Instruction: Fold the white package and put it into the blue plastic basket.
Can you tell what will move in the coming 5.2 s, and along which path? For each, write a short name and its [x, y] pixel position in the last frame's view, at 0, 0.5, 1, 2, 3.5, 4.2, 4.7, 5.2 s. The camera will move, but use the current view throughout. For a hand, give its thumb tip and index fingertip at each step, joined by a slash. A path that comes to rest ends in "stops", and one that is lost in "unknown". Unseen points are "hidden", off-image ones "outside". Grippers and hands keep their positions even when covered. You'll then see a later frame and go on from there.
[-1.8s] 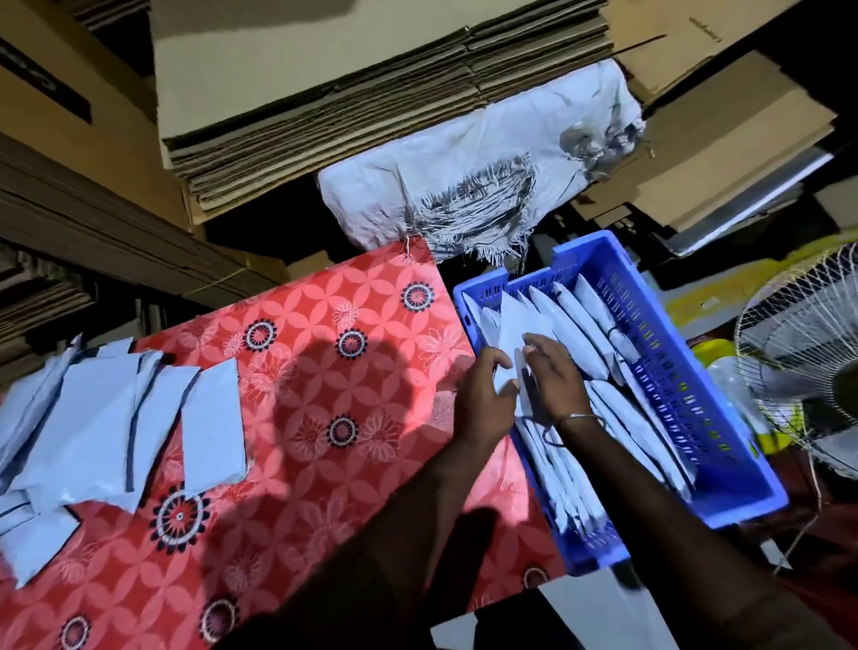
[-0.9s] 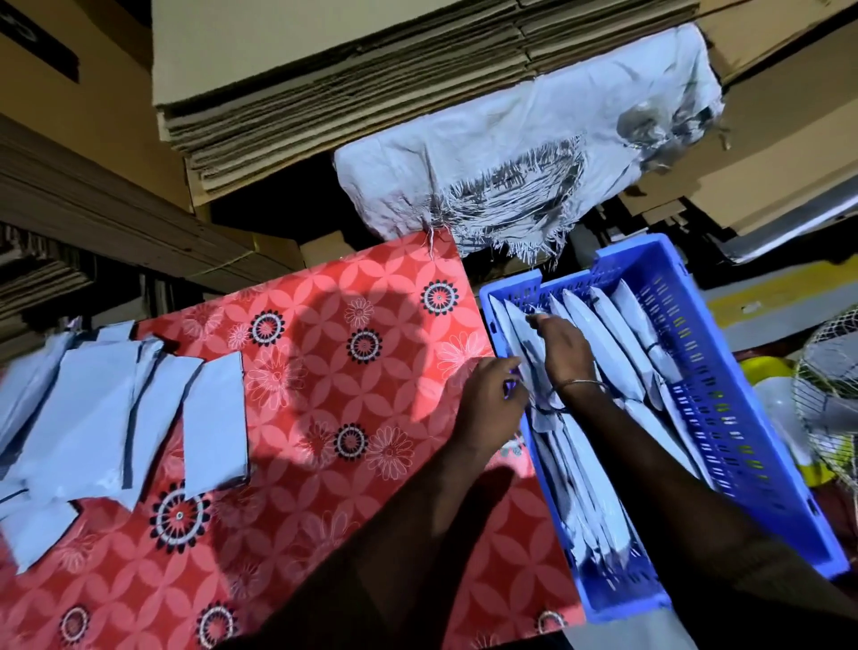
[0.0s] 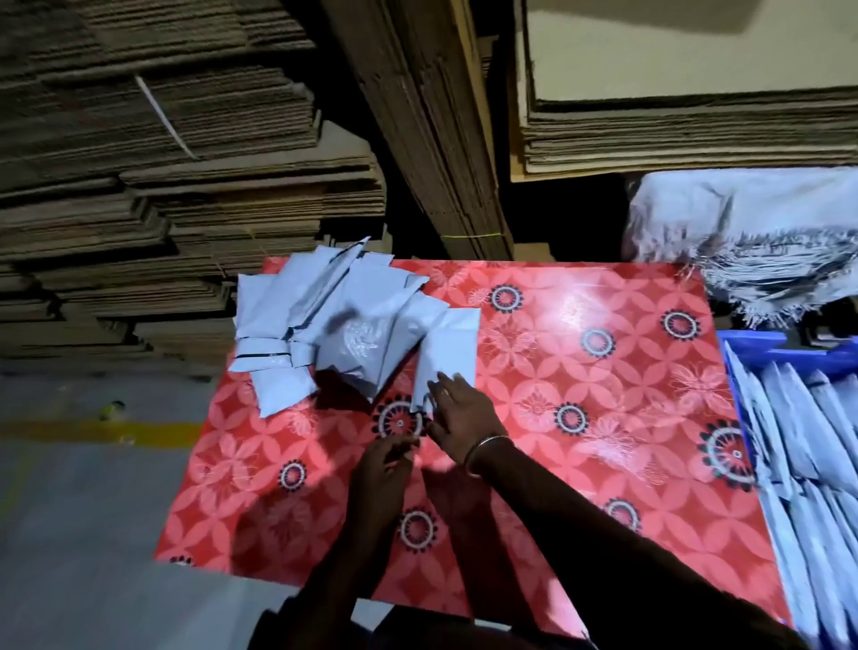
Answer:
white package: [448, 360] [467, 392] [534, 426] [535, 416] [552, 410] [550, 413] [565, 411] [591, 444]
left hand: [410, 459]/[417, 443] [420, 450]/[431, 440] [493, 480]/[512, 440] [517, 438]/[513, 398] [525, 466]/[525, 432] [518, 436]/[504, 392] [520, 402]/[513, 369] [584, 436]/[572, 418]
right hand: [428, 419]/[435, 390] [464, 467]/[460, 439] [571, 501]/[560, 481] [525, 442]/[532, 401] [582, 440]/[584, 435] [578, 432]/[591, 392] [620, 431]/[618, 410] [624, 453]/[623, 446]

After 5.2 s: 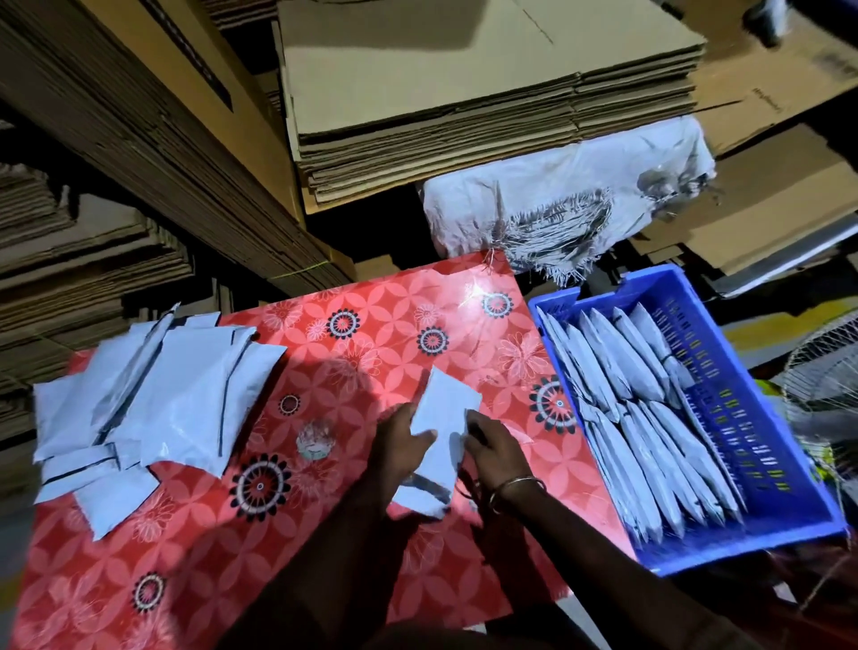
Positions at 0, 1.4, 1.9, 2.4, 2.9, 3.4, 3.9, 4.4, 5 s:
white package: [437, 441] [593, 359] [595, 348] [576, 355] hidden hidden hidden hidden hidden
white package: [247, 395] [247, 395] [247, 395] [247, 395] [247, 395] [233, 399] [258, 400] [404, 415] [436, 445]
left hand: [433, 435]/[422, 421] [587, 357]/[577, 338] [558, 360]/[560, 345] [354, 449]/[358, 430] [211, 483]/[213, 463] [178, 452]/[176, 442] [198, 458]/[209, 454] [337, 454]/[342, 455] [373, 471]/[374, 454]
right hand: [464, 440]/[466, 432] [600, 354]/[579, 371] [605, 330]/[582, 334] [430, 399]/[419, 422] [266, 467]/[258, 471] [192, 452]/[188, 443] [240, 420]/[226, 414] [404, 433]/[387, 424] [445, 457]/[438, 460]

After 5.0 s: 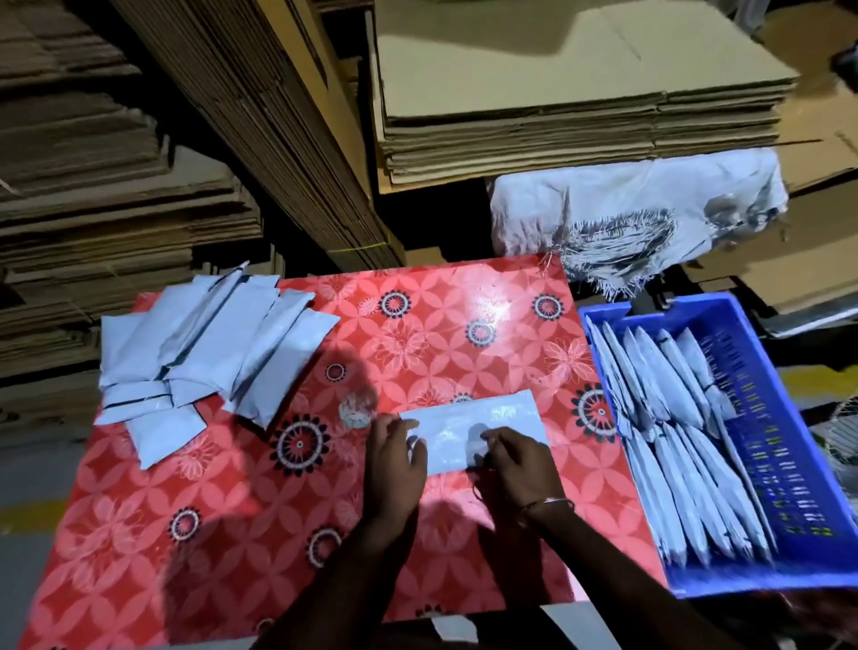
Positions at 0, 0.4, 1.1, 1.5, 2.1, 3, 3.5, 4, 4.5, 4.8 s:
white package: [475, 432] [478, 432] [482, 433] [484, 433] [468, 435] [496, 416] [499, 415] [500, 416] [500, 414] [494, 416]
left hand: [414, 445]/[416, 430] [452, 424]/[444, 388] [449, 423]/[442, 389] [449, 423]/[441, 389] [436, 441]/[419, 408] [453, 472]/[452, 461] [466, 400]/[455, 374] [469, 398]/[460, 367] [469, 398]/[457, 367] [466, 406]/[448, 370]
right hand: [489, 442]/[480, 444] [465, 425]/[461, 394] [469, 426]/[465, 390] [468, 427]/[465, 392] [510, 435]/[510, 385] [543, 452]/[549, 445] [497, 399]/[493, 370] [483, 401]/[481, 367] [484, 401]/[482, 364] [500, 404]/[509, 366]

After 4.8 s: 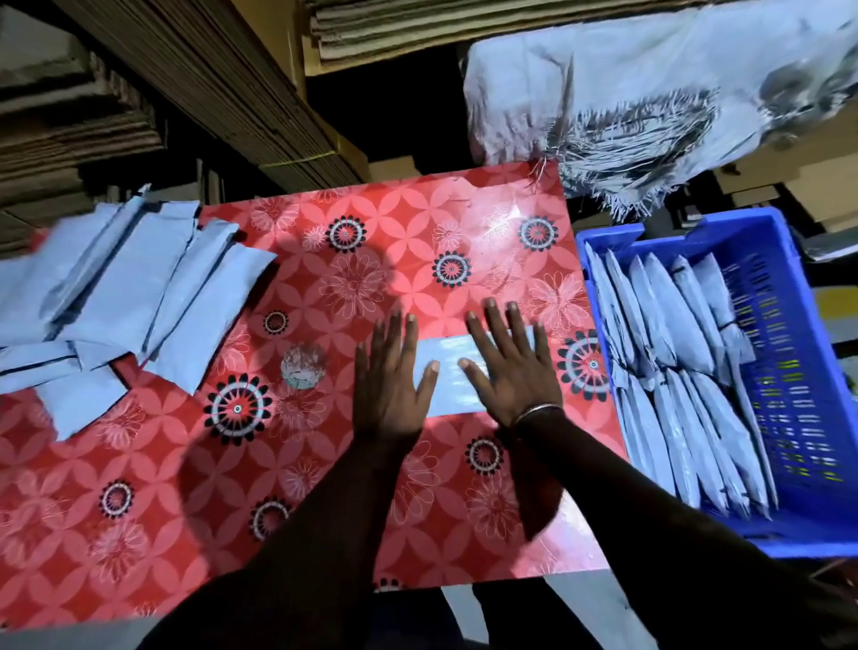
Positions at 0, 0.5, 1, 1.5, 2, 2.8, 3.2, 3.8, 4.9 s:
white package: [463, 374] [462, 376] [471, 379] [472, 407] [554, 417] [653, 308] [646, 310] [650, 301] hidden
left hand: [428, 364]/[407, 321] [396, 386]/[370, 350] [415, 387]/[398, 341] [441, 404]/[421, 391] [532, 414]/[520, 393] [699, 295]/[658, 312] [666, 288]/[640, 311] [575, 292]/[565, 324] [218, 394]/[221, 380]
right hand: [470, 360]/[482, 314] [518, 359]/[534, 314] [516, 410]/[513, 385] [513, 458]/[508, 418] [579, 416]/[565, 398] [678, 316]/[657, 316] [671, 316]/[653, 345] [627, 277]/[607, 285] [204, 338]/[208, 324]

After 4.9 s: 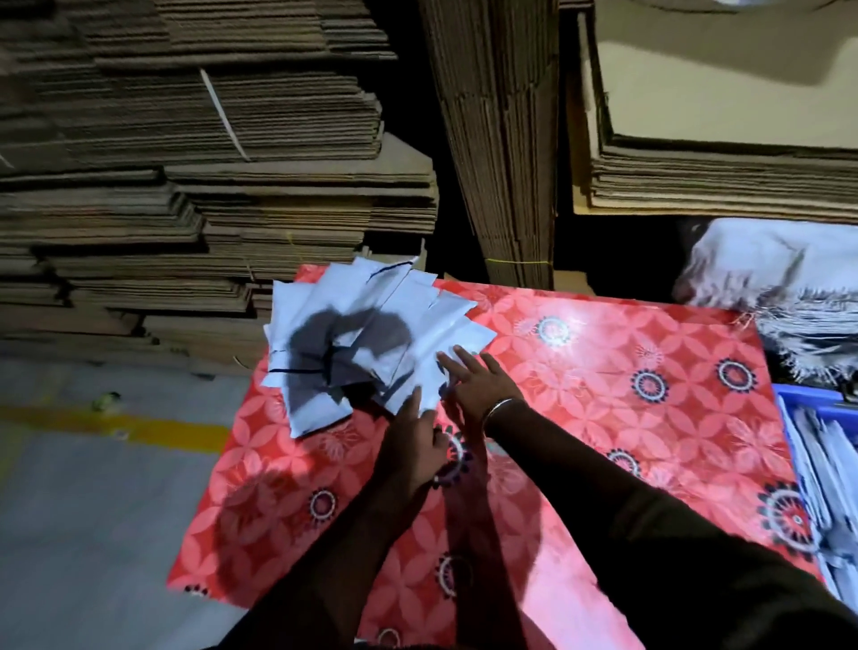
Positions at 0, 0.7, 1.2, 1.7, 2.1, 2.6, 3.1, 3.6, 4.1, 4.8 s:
white package: [437, 365] [477, 391] [617, 464] [638, 472] [635, 472] [629, 472] [630, 472] [616, 473] [635, 468] [637, 472]
left hand: [440, 439]/[433, 426] [496, 472]/[475, 439] [608, 553]/[590, 517] [601, 491]/[597, 502] [612, 445]/[595, 408] [604, 448]/[595, 413] [607, 450]/[597, 410] [587, 479]/[559, 433] [613, 477]/[622, 457] [607, 485]/[612, 449]
right hand: [448, 389]/[442, 377] [510, 453]/[511, 452] [664, 528]/[653, 503] [688, 527]/[680, 507] [627, 451]/[628, 417] [619, 454]/[621, 414] [621, 454]/[622, 415] [684, 479]/[695, 432] [684, 490]/[695, 462] [663, 470]/[651, 440]

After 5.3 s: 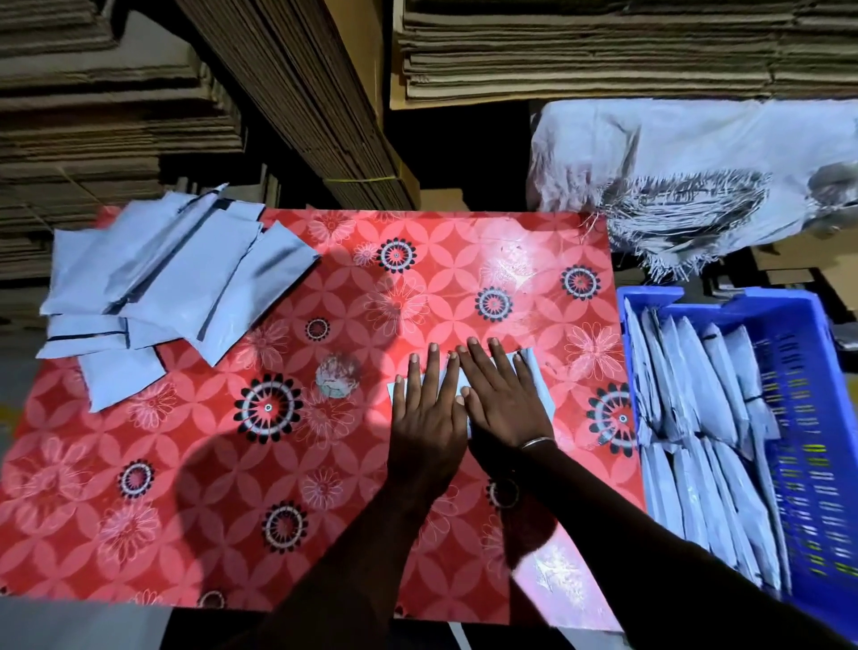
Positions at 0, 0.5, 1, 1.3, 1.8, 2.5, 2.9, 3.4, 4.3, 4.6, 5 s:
white package: [472, 397] [482, 398] [486, 415] [502, 429] [564, 496] [808, 401] [742, 368] [750, 361] [619, 388] hidden hidden
white package: [256, 291] [256, 291] [256, 291] [256, 291] [256, 291] [256, 291] [256, 291] [256, 291] [256, 291] [261, 284] [302, 351]
left hand: [453, 397]/[446, 358] [457, 403]/[452, 360] [427, 427]/[412, 379] [459, 415]/[435, 376] [530, 446]/[504, 411] [740, 399]/[725, 365] [706, 368]/[676, 350] [686, 366]/[674, 348] [271, 358]/[266, 333] [282, 322]/[264, 289] [310, 392]/[329, 372]
right hand: [470, 391]/[466, 351] [486, 392]/[500, 347] [553, 406]/[570, 365] [556, 434]/[545, 419] [556, 464]/[553, 440] [738, 428]/[730, 392] [709, 393]/[683, 377] [707, 368]/[688, 358] [285, 393]/[294, 389] [285, 370]/[286, 372] [326, 386]/[329, 358]

